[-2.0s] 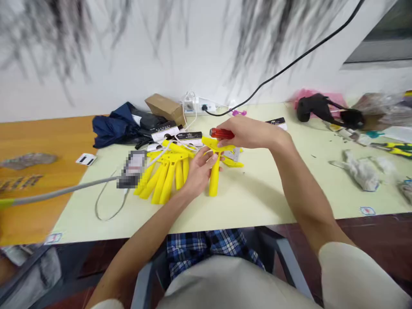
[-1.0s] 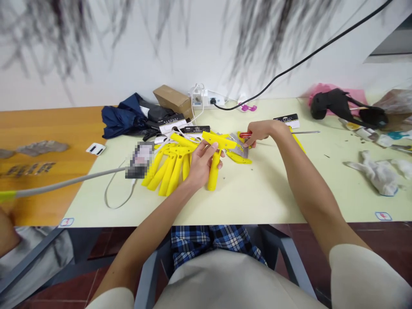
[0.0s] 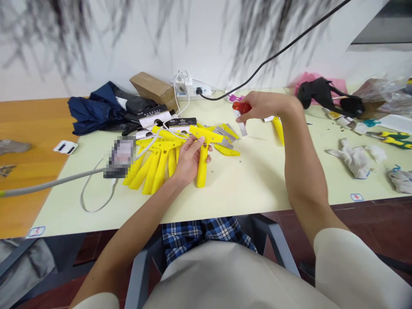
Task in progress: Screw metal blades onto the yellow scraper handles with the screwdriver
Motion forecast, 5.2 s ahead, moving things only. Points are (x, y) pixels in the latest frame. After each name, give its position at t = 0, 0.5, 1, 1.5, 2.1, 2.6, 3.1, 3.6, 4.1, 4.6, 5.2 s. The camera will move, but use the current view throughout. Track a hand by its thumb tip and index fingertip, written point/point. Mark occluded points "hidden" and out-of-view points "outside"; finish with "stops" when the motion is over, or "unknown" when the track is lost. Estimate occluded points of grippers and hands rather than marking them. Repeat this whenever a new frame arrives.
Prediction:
red-handled screwdriver: (245, 108) (225, 111) (225, 114) (228, 103) (238, 73) (224, 90) (213, 103) (221, 112) (227, 112) (218, 119) (220, 116)
yellow scraper handle: (204, 153) (205, 154) (204, 154) (202, 151) (198, 144) (188, 139) (186, 137) (191, 142) (196, 145) (199, 147) (204, 153)
metal scraper blade: (241, 125) (220, 131) (218, 132) (218, 117) (197, 90) (184, 101) (173, 110) (189, 117) (199, 121) (199, 123) (210, 130)
left hand: (206, 137)/(200, 142) (207, 139)/(205, 140) (205, 138)/(203, 141) (203, 137)/(201, 138) (190, 130)/(189, 132) (177, 123)/(178, 128) (177, 124)/(174, 127) (189, 127)/(185, 129) (198, 131)/(193, 133) (202, 133)/(199, 137) (211, 140)/(208, 140)
right hand: (239, 121)/(246, 119) (215, 125)/(224, 122) (213, 127)/(231, 117) (213, 116)/(222, 115) (196, 81)/(217, 88) unknown

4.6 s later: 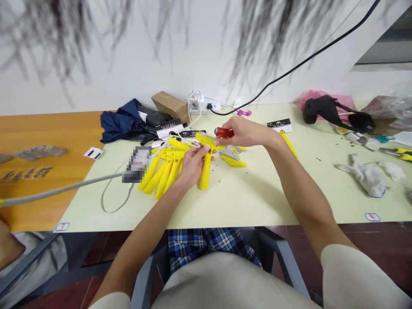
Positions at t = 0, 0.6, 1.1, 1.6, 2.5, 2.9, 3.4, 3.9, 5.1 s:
red-handled screwdriver: (227, 134) (228, 131) (229, 132) (231, 136) (240, 136) (221, 177) (231, 177) (234, 145) (231, 129)
yellow scraper handle: (208, 158) (212, 164) (212, 164) (214, 165) (201, 156) (201, 156) (202, 157) (214, 163) (205, 158)
metal scraper blade: (210, 136) (219, 143) (219, 144) (222, 145) (204, 134) (203, 134) (206, 135) (218, 143) (206, 137)
left hand: (212, 145)/(208, 148) (219, 152)/(217, 151) (218, 152)/(216, 153) (220, 156)/(217, 159) (203, 141)/(199, 145) (202, 141)/(196, 145) (205, 143)/(200, 146) (219, 152)/(212, 154) (207, 145)/(202, 148)
right hand: (217, 146)/(235, 137) (221, 144)/(229, 141) (222, 146)/(231, 143) (226, 150)/(236, 142) (231, 144)/(237, 145) (220, 183)/(221, 183) (231, 181)/(231, 182) (231, 150)/(236, 151) (220, 142)/(230, 138)

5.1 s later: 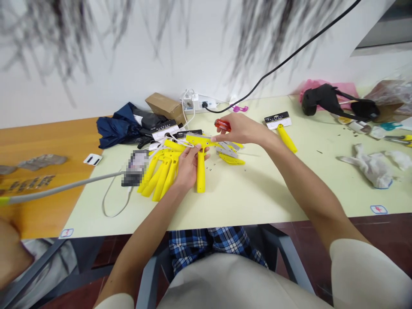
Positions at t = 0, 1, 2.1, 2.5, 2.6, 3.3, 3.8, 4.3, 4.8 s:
red-handled screwdriver: (225, 126) (217, 158) (217, 140) (218, 137) (218, 136) (222, 137) (221, 137) (221, 130) (227, 131)
yellow scraper handle: (201, 158) (198, 158) (211, 167) (211, 168) (212, 169) (212, 168) (212, 166) (211, 160) (210, 162)
metal scraper blade: (200, 136) (200, 136) hidden hidden hidden hidden hidden hidden (209, 140)
left hand: (202, 144)/(198, 148) (200, 143)/(196, 147) (218, 156)/(216, 156) (219, 156)/(218, 154) (220, 157)/(219, 156) (221, 157)/(213, 154) (221, 157)/(206, 145) (217, 161)/(215, 149) (215, 155)/(200, 150)
right hand: (215, 141)/(225, 135) (218, 163)/(223, 161) (215, 148)/(222, 145) (215, 148)/(218, 143) (216, 149)/(217, 143) (218, 148)/(216, 147) (216, 146)/(217, 145) (210, 138)/(215, 136) (213, 141)/(231, 140)

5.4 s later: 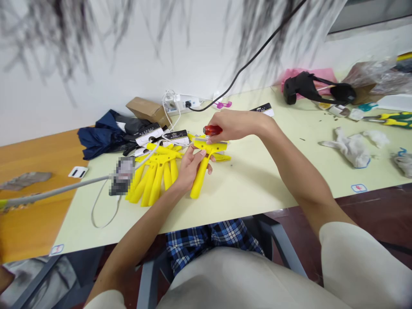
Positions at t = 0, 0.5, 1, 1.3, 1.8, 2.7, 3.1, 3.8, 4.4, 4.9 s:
red-handled screwdriver: (215, 130) (214, 135) (222, 129) (219, 139) (221, 138) (209, 133) (211, 128) (206, 123) (196, 94) (201, 96)
yellow scraper handle: (205, 162) (202, 167) (180, 153) (176, 151) (186, 156) (193, 160) (193, 161) (192, 161) (198, 162) (199, 165)
metal scraper blade: (203, 138) (200, 144) (176, 131) (169, 129) (184, 133) (190, 138) (192, 139) (191, 138) (200, 143) (201, 145)
left hand: (209, 151)/(202, 149) (205, 154)/(198, 152) (177, 139)/(170, 145) (170, 137)/(164, 145) (184, 142)/(176, 146) (194, 148)/(185, 150) (196, 149)/(186, 150) (193, 146)/(186, 148) (199, 150)/(193, 153) (202, 151)/(195, 154)
right hand: (212, 141)/(223, 134) (209, 147)/(218, 140) (221, 141)/(225, 135) (224, 149)/(223, 142) (226, 147)/(225, 141) (207, 144)/(211, 140) (208, 146)/(213, 139) (196, 136)/(201, 128) (181, 97)/(187, 63) (182, 102)/(191, 72)

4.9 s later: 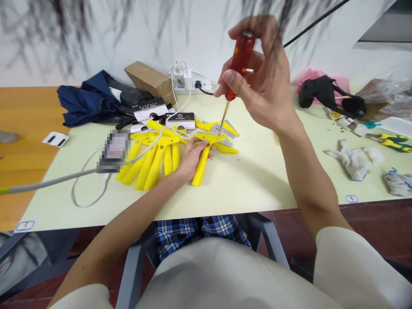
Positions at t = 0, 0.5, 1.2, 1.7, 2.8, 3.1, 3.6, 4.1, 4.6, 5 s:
red-handled screwdriver: (236, 72) (232, 78) (228, 89) (241, 83) (245, 85) (246, 86) (244, 86) (240, 80) (242, 84) (242, 93)
right hand: (217, 73)/(230, 37) (216, 87)/(225, 48) (214, 100)/(212, 63) (224, 94)/(228, 59) unknown

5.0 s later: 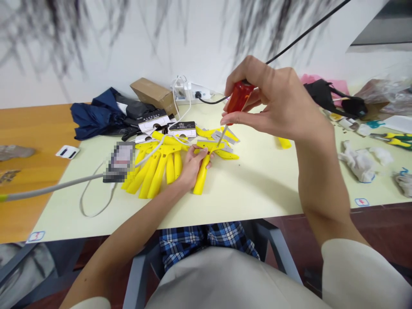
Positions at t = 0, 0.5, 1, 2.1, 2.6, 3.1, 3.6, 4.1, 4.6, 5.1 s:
red-handled screwdriver: (236, 104) (244, 95) (253, 99) (247, 111) (249, 125) (248, 134) (240, 133) (241, 117) (249, 113) (245, 115)
yellow scraper handle: (205, 160) (205, 161) (206, 162) (206, 163) stops
right hand: (225, 124)/(227, 99) (234, 111)/(231, 89) (239, 122)/(236, 93) (235, 130)/(244, 116) (242, 136)/(242, 124) (239, 149)/(249, 135) (229, 148)/(232, 141) (224, 129)/(230, 122) (230, 121)/(236, 101) (227, 130)/(229, 89)

